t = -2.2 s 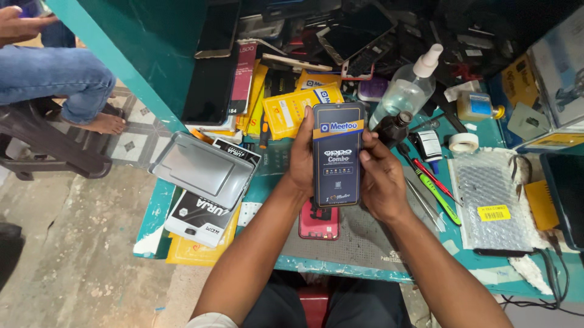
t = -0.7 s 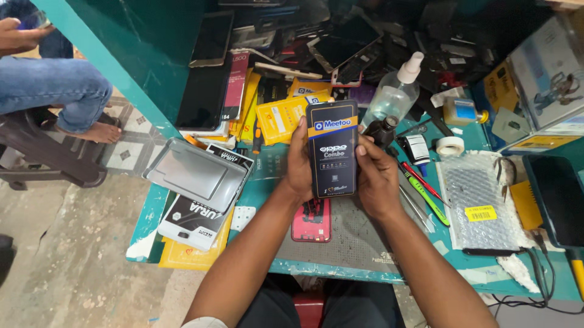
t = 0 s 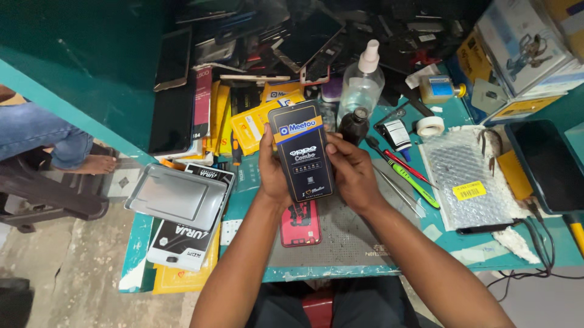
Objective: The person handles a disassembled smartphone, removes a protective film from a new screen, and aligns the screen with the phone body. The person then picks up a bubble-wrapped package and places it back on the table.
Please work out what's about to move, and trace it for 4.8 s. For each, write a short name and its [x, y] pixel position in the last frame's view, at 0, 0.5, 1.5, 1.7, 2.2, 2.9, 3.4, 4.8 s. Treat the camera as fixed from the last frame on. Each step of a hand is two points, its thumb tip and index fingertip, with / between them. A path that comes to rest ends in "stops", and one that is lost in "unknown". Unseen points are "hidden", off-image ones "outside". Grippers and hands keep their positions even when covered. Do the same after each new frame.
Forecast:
smartphone with new screen: [302, 151] [304, 148] [334, 213] [342, 222] [351, 232] [344, 229] stops
clear Meetou protective film: [302, 151] [304, 148] [334, 213] [342, 222] [351, 232] [344, 229] stops
left hand: [264, 125]/[319, 123] [267, 122]/[324, 119] [295, 180]/[341, 183] [320, 240]/[310, 191] [350, 292]/[323, 213] [344, 284]/[315, 210] [347, 285]/[315, 212] [351, 281]/[310, 209]
right hand: [330, 149]/[318, 136] [333, 147]/[321, 133] [359, 203]/[343, 187] [367, 217]/[351, 202] [375, 231]/[363, 214] [358, 278]/[361, 212] [356, 280]/[360, 211] [353, 280]/[355, 223]

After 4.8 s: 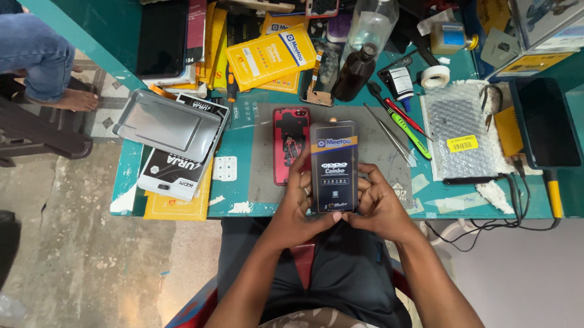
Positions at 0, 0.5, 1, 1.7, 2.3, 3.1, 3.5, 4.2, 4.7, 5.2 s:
smartphone with new screen: [335, 168] [311, 166] [322, 164] [320, 160] [320, 160] [316, 152] [318, 153] [322, 156] [360, 177] [366, 179]
clear Meetou protective film: [335, 168] [311, 166] [322, 164] [320, 160] [320, 160] [316, 152] [318, 153] [322, 156] [360, 177] [366, 179]
left hand: [341, 214]/[305, 146] [355, 184]/[290, 143] [365, 184]/[298, 141] [366, 177]/[301, 136] [367, 176]/[301, 139] [359, 167]/[294, 133] [361, 169]/[298, 135] [363, 170]/[301, 137] [391, 207]/[330, 136] [396, 212]/[337, 137]
right hand: [343, 218]/[348, 164] [370, 216]/[356, 194] [372, 211]/[360, 195] [374, 207]/[365, 192] [373, 204]/[368, 191] [392, 190]/[351, 178] [376, 188]/[351, 177] [369, 191]/[356, 184] [400, 169]/[377, 169] [404, 175]/[379, 179]

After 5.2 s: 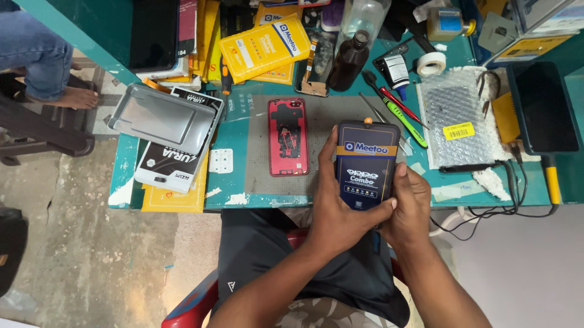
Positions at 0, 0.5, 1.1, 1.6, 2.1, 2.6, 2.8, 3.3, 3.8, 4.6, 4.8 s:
smartphone with new screen: [363, 171] [361, 174] [365, 176] [365, 174] [341, 144] [350, 145] [349, 147] [349, 147] [345, 149] stops
clear Meetou protective film: [363, 171] [361, 174] [365, 176] [365, 174] [341, 144] [350, 145] [349, 147] [349, 147] [345, 149] stops
left hand: [393, 204]/[332, 129] [386, 202]/[330, 133] [391, 203]/[334, 135] [392, 201]/[334, 132] [363, 171]/[314, 124] [335, 195]/[326, 128] [340, 205]/[324, 127] [339, 198]/[319, 128] [337, 201]/[313, 129] [355, 150]/[333, 128] [357, 155]/[332, 127]
right hand: [402, 167]/[377, 171] [393, 170]/[377, 173] [400, 164]/[380, 171] [419, 161]/[382, 165] [370, 159]/[357, 151] [376, 153]/[363, 144] [374, 165]/[365, 144] [358, 176]/[363, 144] [370, 164]/[362, 146] stops

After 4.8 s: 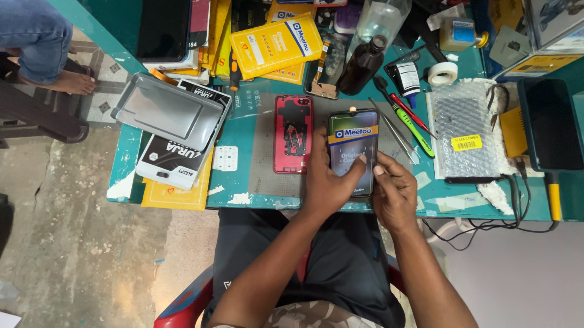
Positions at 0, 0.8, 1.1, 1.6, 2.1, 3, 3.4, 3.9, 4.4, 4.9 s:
smartphone with new screen: [352, 154] [351, 153] [352, 154] [353, 153] [354, 151] [361, 148] stops
clear Meetou protective film: [352, 154] [351, 153] [352, 154] [353, 153] [354, 151] [361, 148] stops
left hand: [366, 158]/[342, 128] [364, 150]/[341, 128] [363, 153]/[342, 128] [363, 152]/[342, 128] [357, 156]/[337, 122] [367, 204]/[330, 128] [357, 201]/[330, 128] [346, 197]/[334, 129] [344, 197]/[335, 129] [354, 209]/[331, 128]

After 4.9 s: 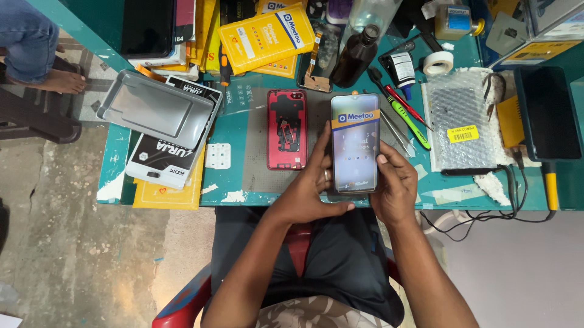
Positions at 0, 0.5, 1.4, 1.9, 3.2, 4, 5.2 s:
left hand: [349, 206]/[324, 124] [350, 192]/[322, 123] [356, 196]/[323, 123] [354, 195]/[324, 123] stops
right hand: [380, 158]/[371, 140] [347, 182]/[375, 130] [375, 171]/[377, 133] [375, 170]/[378, 135] [362, 154]/[377, 139] [363, 158]/[375, 137] [354, 168]/[371, 132]

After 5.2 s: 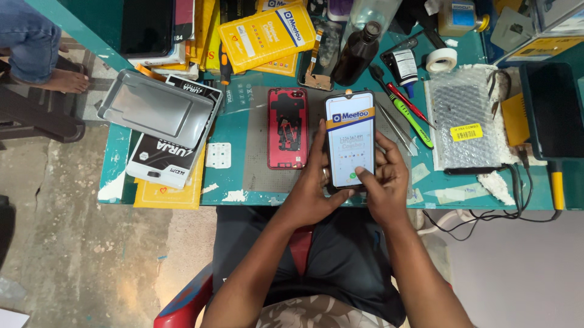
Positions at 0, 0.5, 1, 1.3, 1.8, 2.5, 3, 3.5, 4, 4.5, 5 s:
clear Meetou protective film: [351, 139] [353, 140] [352, 142] [349, 142] [340, 137] [361, 206] [361, 214] [362, 212] [347, 138] [349, 139] [349, 143]
right hand: [355, 167]/[372, 130] [376, 165]/[375, 134] [358, 101]/[362, 84] [355, 104]/[356, 95] [352, 150]/[343, 139] [376, 252]/[374, 240] [375, 264]/[372, 248] [372, 260]/[370, 244] [367, 286]/[363, 266] [368, 190]/[370, 169] [355, 117]/[353, 110]

